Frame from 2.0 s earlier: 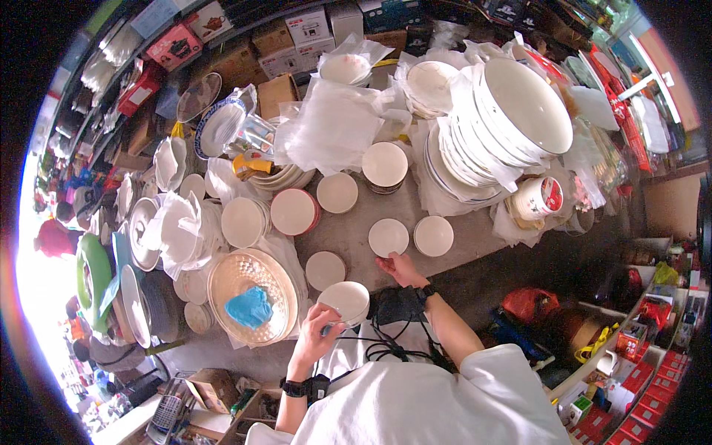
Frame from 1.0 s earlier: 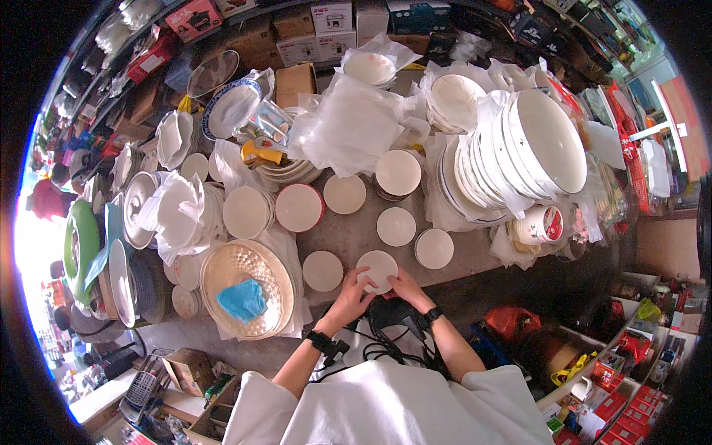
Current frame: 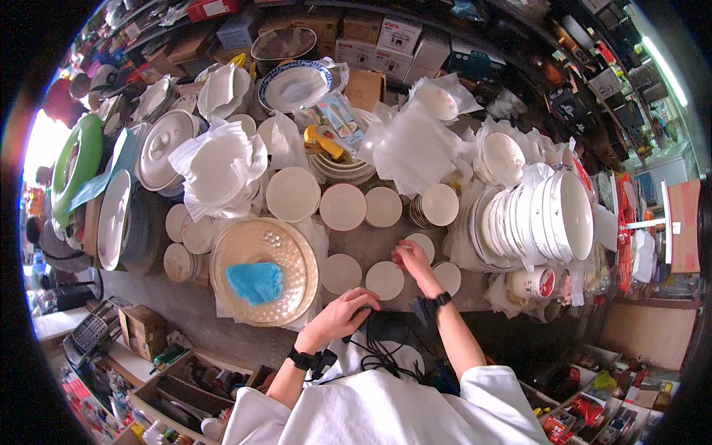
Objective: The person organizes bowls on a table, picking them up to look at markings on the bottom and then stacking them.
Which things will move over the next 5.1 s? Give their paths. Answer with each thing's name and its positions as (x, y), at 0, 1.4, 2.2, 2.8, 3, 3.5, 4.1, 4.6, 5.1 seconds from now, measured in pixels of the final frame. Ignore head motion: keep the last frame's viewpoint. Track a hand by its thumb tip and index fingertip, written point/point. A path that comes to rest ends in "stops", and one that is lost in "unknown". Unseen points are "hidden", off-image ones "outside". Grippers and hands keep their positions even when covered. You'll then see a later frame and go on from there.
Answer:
nested pair of small white bowls: (447, 278) (447, 278) (447, 278) (447, 278) (447, 278) (447, 278) (447, 278) (431, 279) (471, 303)
small white bowl: (383, 207) (384, 219) (414, 270) (403, 312) (410, 319) (436, 325) (412, 332) (409, 345) (426, 314)
left hand: (369, 313)/(376, 308) (364, 326)/(371, 321) outside outside outside (464, 438)/(472, 443) (396, 340)/(388, 320) (397, 356)/(387, 338) (411, 324)/(408, 301)
right hand: (396, 244)/(396, 241) (395, 230)/(412, 220) (424, 283)/(418, 283) (412, 324)/(406, 319) (415, 331)/(413, 324) (438, 336)/(435, 325) (446, 306)/(447, 301) (442, 277)/(445, 268) (475, 304)/(465, 299)

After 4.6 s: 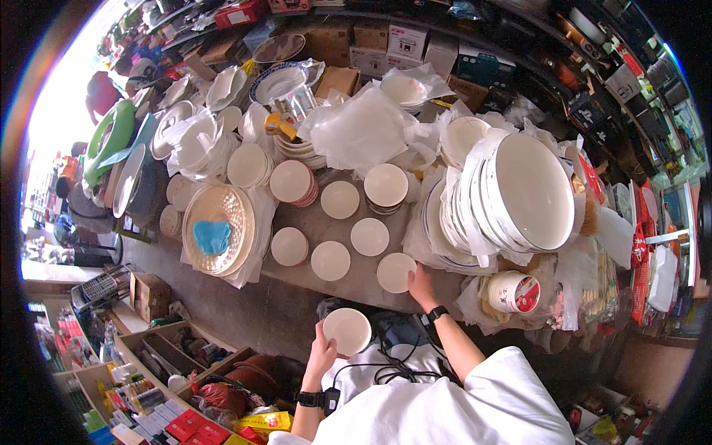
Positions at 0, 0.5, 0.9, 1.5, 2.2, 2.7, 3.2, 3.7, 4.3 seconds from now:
nested pair of small white bowls: (396, 273) (429, 300) (448, 307) (408, 294) (395, 285) (398, 281) (401, 282) (409, 281) (423, 280)
small white bowl: (346, 332) (375, 305) (391, 287) (391, 275) (389, 269) hidden hidden hidden hidden
left hand: (333, 340)/(327, 320) (358, 312)/(358, 287) (374, 292)/(378, 268) (381, 287)/(379, 267) (382, 293)/(375, 280) (380, 289)/(374, 276) (377, 288)/(373, 276) (377, 272)/(371, 273) (360, 252)/(366, 255)
right hand: (409, 273)/(415, 263) (432, 303)/(424, 296) (450, 309)/(445, 300) (420, 290)/(425, 279) (409, 282)/(411, 268) (408, 281)/(413, 271) (408, 280)/(413, 271) (413, 281)/(418, 276) (425, 319)/(425, 312)

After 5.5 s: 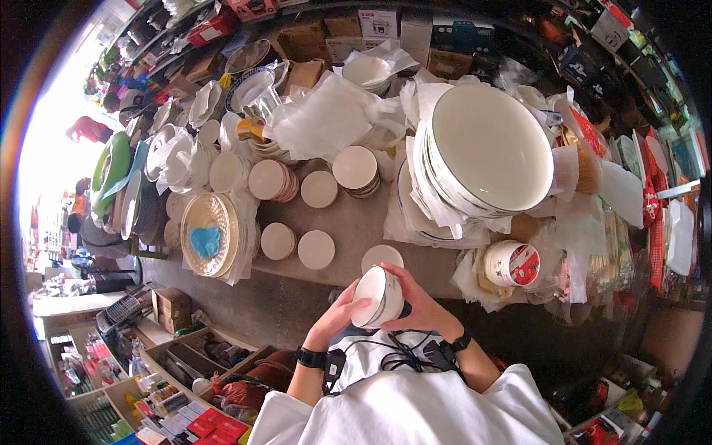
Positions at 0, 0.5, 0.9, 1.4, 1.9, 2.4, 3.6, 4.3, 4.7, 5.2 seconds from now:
small white bowl: (316, 249) (316, 249) (316, 249) (316, 249) (316, 249) (316, 249) (311, 251) (333, 260) (368, 271) (387, 282)
small white bowl: (377, 297) (389, 302) (386, 307) (384, 310) (381, 276) (378, 267) stops
left hand: (373, 298)/(376, 282) (383, 304)/(383, 274) (376, 304)/(374, 278) (364, 308)/(356, 286) (362, 273)/(362, 257) (364, 267)/(361, 253) (323, 263)/(320, 268) (333, 270)/(332, 254) (361, 277)/(358, 268) (369, 283)/(365, 273)
right hand: (380, 328)/(382, 266) (383, 337)/(379, 296) (383, 341)/(381, 294) (398, 309)/(401, 293) (397, 270)/(399, 252) (398, 264)/(401, 249) (416, 270)/(419, 264) (426, 275)/(423, 273) (413, 271)/(406, 263) (405, 283)/(406, 262)

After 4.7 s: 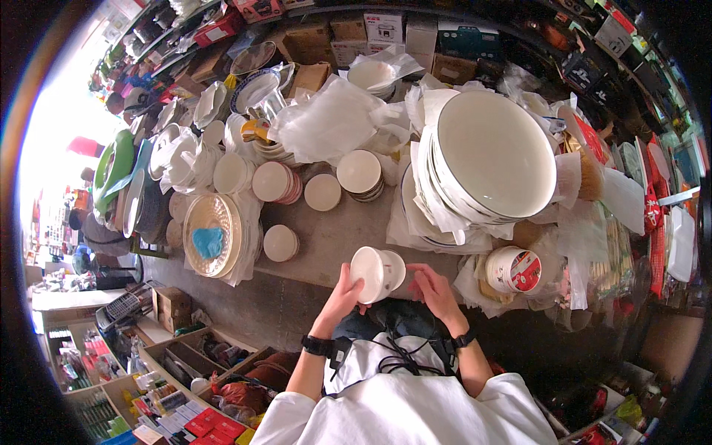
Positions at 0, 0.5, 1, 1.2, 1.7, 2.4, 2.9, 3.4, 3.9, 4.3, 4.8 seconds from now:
small white bowl: (372, 275) (390, 287) (384, 271) stops
small white bowl: (323, 192) (323, 192) (323, 192) (323, 192) (323, 192) (323, 192) (327, 197) (326, 239) (343, 260) stops
left hand: (364, 280)/(361, 272) (372, 287)/(368, 277) (367, 276)/(360, 262) (367, 275)/(361, 261) (369, 275)/(362, 263) (328, 218)/(328, 217) (324, 213)/(324, 209) (321, 256)/(314, 250) (337, 274)/(332, 269) (337, 274)/(333, 276) (381, 282)/(372, 265)
right hand: (416, 276)/(409, 268) (408, 288)/(410, 268) (401, 275)/(405, 255) (401, 274)/(405, 255) (401, 275)/(405, 255) (432, 288)/(429, 289) (434, 301)/(430, 301) (412, 286)/(414, 282) (399, 273)/(402, 263) (400, 271)/(402, 258) (402, 267)/(402, 258)

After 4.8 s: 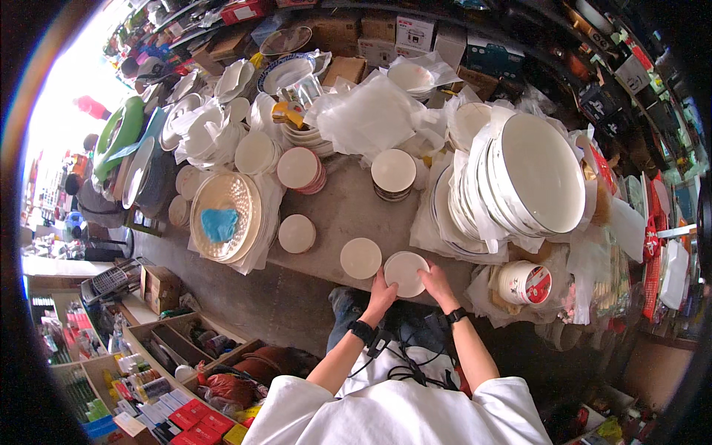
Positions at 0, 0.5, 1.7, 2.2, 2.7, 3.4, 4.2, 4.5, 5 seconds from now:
small white bowl: (406, 274) (394, 279) (365, 262) (368, 263) (366, 260) (357, 260) (357, 233) (358, 208) (351, 203)
left hand: (395, 285)/(386, 267) (379, 291)/(369, 268) (353, 276)/(353, 259) (355, 273)/(353, 259) (352, 259)/(350, 249) (347, 256)/(349, 253) (344, 229)/(346, 218) (345, 200)/(345, 196) (337, 197)/(346, 198)
right hand: (418, 272)/(417, 263) (408, 272)/(409, 259) (380, 260)/(381, 250) (382, 261)/(383, 252) (376, 262)/(377, 246) (374, 263)/(372, 245) (372, 243)/(372, 231) (369, 221)/(368, 220) (362, 214)/(363, 214)

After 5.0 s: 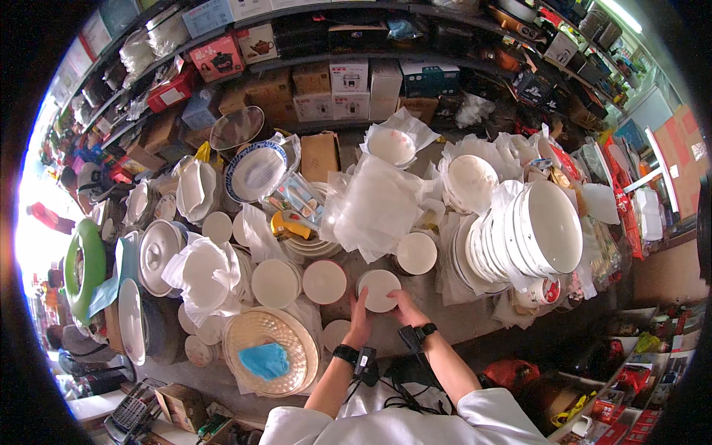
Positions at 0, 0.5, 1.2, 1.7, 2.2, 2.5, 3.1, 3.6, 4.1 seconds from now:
small white bowl: (378, 290) (374, 284) (368, 272) stops
left hand: (362, 290)/(364, 284) (352, 287)/(374, 282) (347, 280)/(366, 273) (356, 276)/(373, 268) (355, 273)/(372, 267) (348, 280)/(367, 275) (347, 313)/(349, 310) (338, 309)/(344, 305) (330, 297)/(338, 297)
right hand: (388, 294)/(384, 291) (384, 292)/(379, 286) (378, 281)/(376, 277) (380, 277)/(377, 276) (383, 277)/(383, 274) (378, 278)/(378, 276) (373, 300)/(362, 307) (341, 287)/(336, 291) (344, 279)/(351, 277)

